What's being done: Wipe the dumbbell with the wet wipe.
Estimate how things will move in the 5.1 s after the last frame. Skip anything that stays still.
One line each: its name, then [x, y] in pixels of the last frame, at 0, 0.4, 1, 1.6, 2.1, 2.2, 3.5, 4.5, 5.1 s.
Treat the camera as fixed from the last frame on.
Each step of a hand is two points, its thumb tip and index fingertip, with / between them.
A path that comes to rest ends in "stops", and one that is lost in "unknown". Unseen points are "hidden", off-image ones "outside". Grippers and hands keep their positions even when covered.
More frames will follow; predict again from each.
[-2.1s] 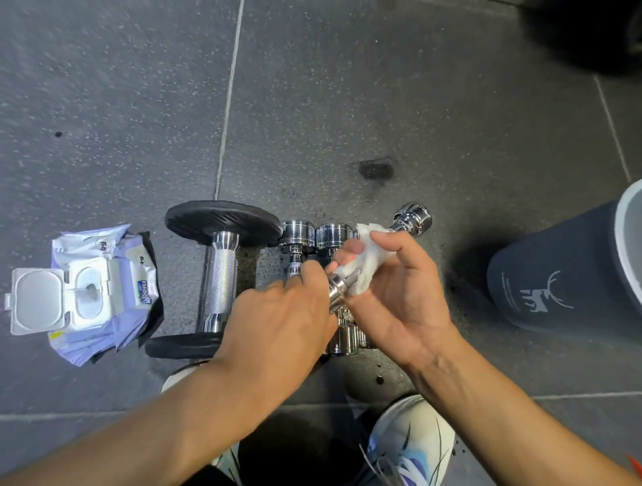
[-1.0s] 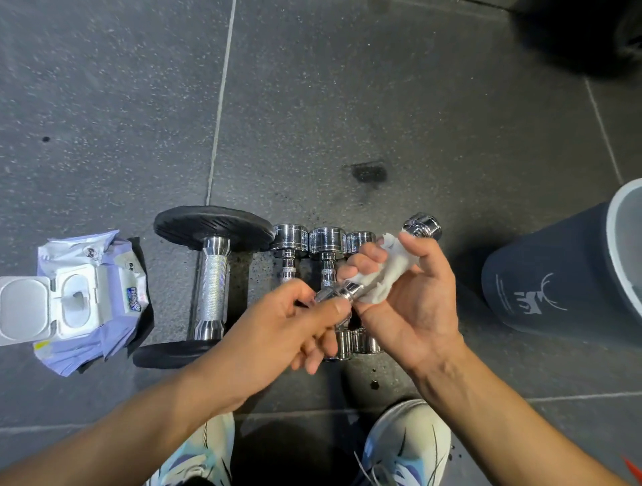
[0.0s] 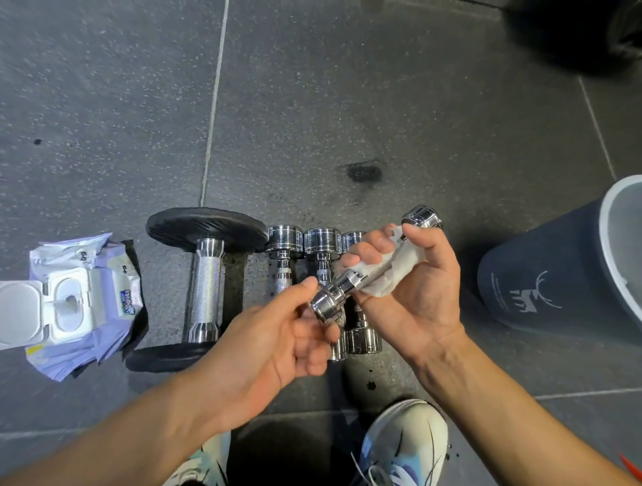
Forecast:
small chrome dumbbell: [377, 263] [363, 269] [363, 264] [376, 262] [382, 276] [385, 276] [374, 255] hidden hidden
white wet wipe: [389, 267] [374, 263] [365, 263] [375, 278] [383, 288] [386, 288] [375, 269] hidden hidden
left hand: [324, 285]/[329, 312] [328, 327]/[306, 296] [333, 320]/[310, 291] [356, 314]/[335, 308] [339, 310]/[349, 330] [345, 316]/[350, 331] [333, 292]/[351, 314] unknown
right hand: [395, 225]/[391, 234] [379, 236]/[368, 241] [367, 244]/[357, 251] [363, 231]/[379, 258] [365, 233]/[392, 273] [365, 233]/[392, 272] [356, 208]/[377, 246] unknown

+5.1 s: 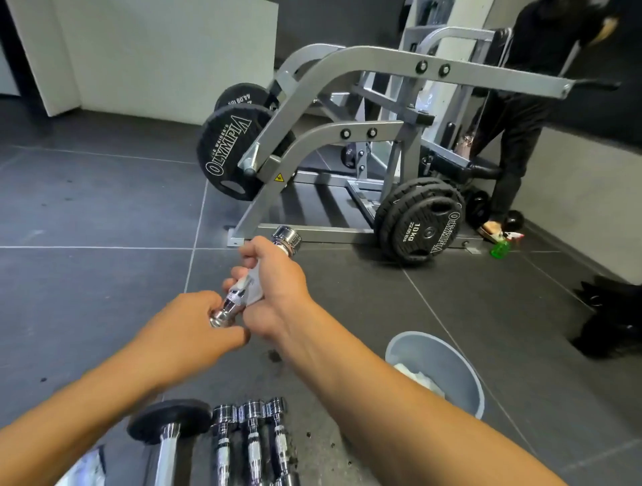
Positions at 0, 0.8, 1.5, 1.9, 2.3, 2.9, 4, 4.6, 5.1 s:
small chrome dumbbell: [255, 278] [229, 290] [245, 310] [215, 309] [244, 349] [274, 298] [255, 353] [247, 326] [257, 339]
white wet wipe: [251, 286] [234, 300] [234, 281] [217, 313] [239, 337] [278, 297] [240, 337] [240, 323] [245, 331]
left hand: [242, 329]/[218, 329] [235, 349]/[216, 347] [212, 319]/[201, 286] [208, 277]/[187, 297] [211, 313]/[201, 311] [256, 337]/[253, 357] [210, 360]/[218, 316] [215, 301]/[198, 333] [227, 319]/[202, 336]
right hand: [234, 257]/[252, 263] [199, 262]/[224, 274] [208, 290]/[212, 286] [187, 326]/[196, 303] [231, 375]/[242, 360] [252, 258]/[271, 263] [230, 365]/[244, 357] [235, 339]/[244, 323] [238, 352]/[247, 340]

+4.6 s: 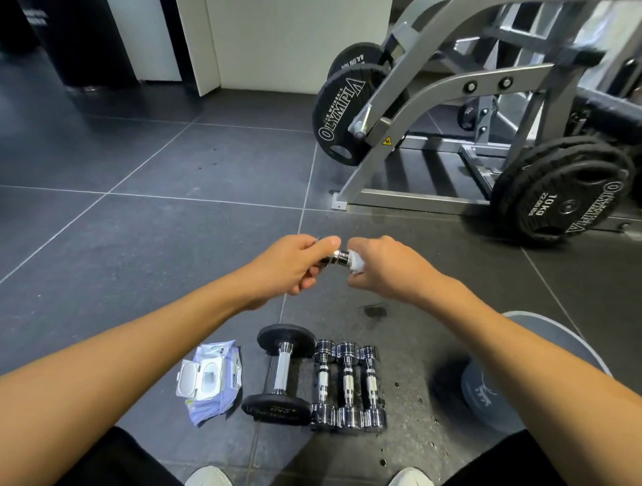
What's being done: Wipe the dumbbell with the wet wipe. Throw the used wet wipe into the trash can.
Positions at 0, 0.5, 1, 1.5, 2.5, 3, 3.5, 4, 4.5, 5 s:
small chrome dumbbell: [363, 264] [372, 275] [382, 275] [379, 270] [371, 270] [378, 288] [414, 341] [391, 382] [389, 389] [389, 389]
white wet wipe: [356, 262] [360, 269] [361, 264] [370, 271] [351, 271] [360, 274] [413, 336] [389, 375] [392, 370] [365, 301]
left hand: [341, 237]/[324, 263] [351, 252]/[327, 266] [350, 273]/[350, 256] [339, 244]/[322, 268] [342, 249]/[324, 278] [339, 272]/[347, 253] [329, 301]/[332, 297] [318, 314]/[319, 314] [319, 320]/[322, 318] [358, 306]/[353, 296]
right hand: [351, 275]/[360, 262] [353, 285]/[361, 276] [352, 283]/[362, 274] [370, 287]/[378, 279] [349, 277]/[352, 271] [351, 294]/[366, 291] [401, 336]/[404, 336] [384, 373]/[389, 376] [397, 379]/[397, 382] [379, 273]/[344, 285]

